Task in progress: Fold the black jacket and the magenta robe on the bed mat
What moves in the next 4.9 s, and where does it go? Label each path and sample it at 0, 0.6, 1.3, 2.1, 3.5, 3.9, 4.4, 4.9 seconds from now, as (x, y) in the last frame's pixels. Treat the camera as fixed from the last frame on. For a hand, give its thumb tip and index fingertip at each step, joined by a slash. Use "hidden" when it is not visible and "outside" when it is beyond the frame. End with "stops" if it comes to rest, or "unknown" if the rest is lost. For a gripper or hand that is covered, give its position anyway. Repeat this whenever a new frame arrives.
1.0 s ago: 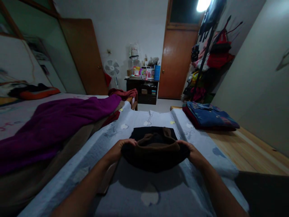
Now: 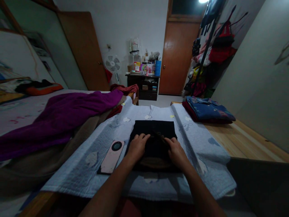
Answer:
left hand: (142, 143)/(150, 136) (147, 151)/(154, 146) (155, 141)/(157, 134) (161, 142)/(157, 131) stops
right hand: (172, 149)/(163, 139) (167, 155)/(156, 145) (159, 142)/(157, 134) (163, 133)/(161, 130) (167, 137)/(163, 132) (167, 138)/(163, 135) (167, 137)/(164, 138) (164, 136)/(163, 135)

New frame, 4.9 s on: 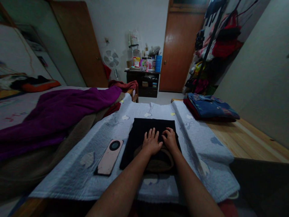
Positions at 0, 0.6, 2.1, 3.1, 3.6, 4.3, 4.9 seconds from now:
right hand: (164, 135)/(163, 134) (168, 136)/(166, 131) (168, 138)/(164, 136) (167, 138)/(166, 136) (168, 138)/(166, 136) (171, 140)/(167, 140) (172, 141)/(167, 140)

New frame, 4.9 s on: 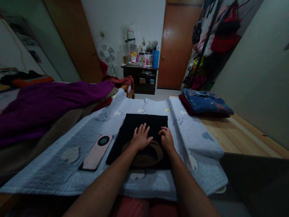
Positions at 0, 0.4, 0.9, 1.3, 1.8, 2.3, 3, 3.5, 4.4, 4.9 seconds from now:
right hand: (163, 136)/(158, 135) (164, 135)/(160, 135) (163, 136)/(158, 135) (163, 135)/(160, 135) (163, 136)/(161, 131) (165, 134)/(164, 131) (162, 136)/(164, 130) (167, 135)/(166, 130) (166, 135)/(167, 131) (168, 136)/(168, 134)

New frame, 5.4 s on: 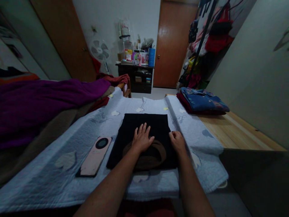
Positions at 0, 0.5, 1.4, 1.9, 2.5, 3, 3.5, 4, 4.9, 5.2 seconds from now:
right hand: (170, 133)/(171, 137) (176, 131)/(174, 133) (173, 132)/(172, 137) (165, 136)/(163, 135) (173, 132)/(171, 133) (168, 136)/(169, 133) (173, 136)/(170, 133) (166, 136)/(169, 140) (173, 132)/(171, 137) (174, 132)/(171, 137)

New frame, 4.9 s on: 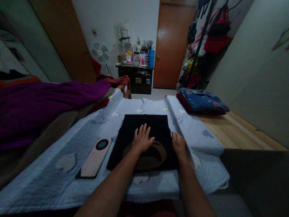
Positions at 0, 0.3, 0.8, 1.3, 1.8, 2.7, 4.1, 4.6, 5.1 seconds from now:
right hand: (173, 132)/(171, 138) (174, 133)/(171, 137) (155, 122)/(156, 116) (151, 123)/(155, 116) (152, 123)/(158, 117) unknown

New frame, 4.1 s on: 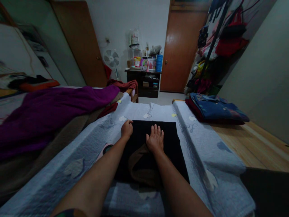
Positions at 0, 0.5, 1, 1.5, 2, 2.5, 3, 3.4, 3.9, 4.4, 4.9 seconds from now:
left hand: (130, 124)/(133, 123) (136, 126)/(136, 124) (134, 123)/(135, 124) (129, 121)/(129, 122) (130, 117)/(127, 117) (134, 120)/(132, 123) (131, 123)/(131, 122) (134, 134)/(128, 138) (127, 134)/(124, 137) (133, 138)/(127, 140) (128, 124)/(125, 131)

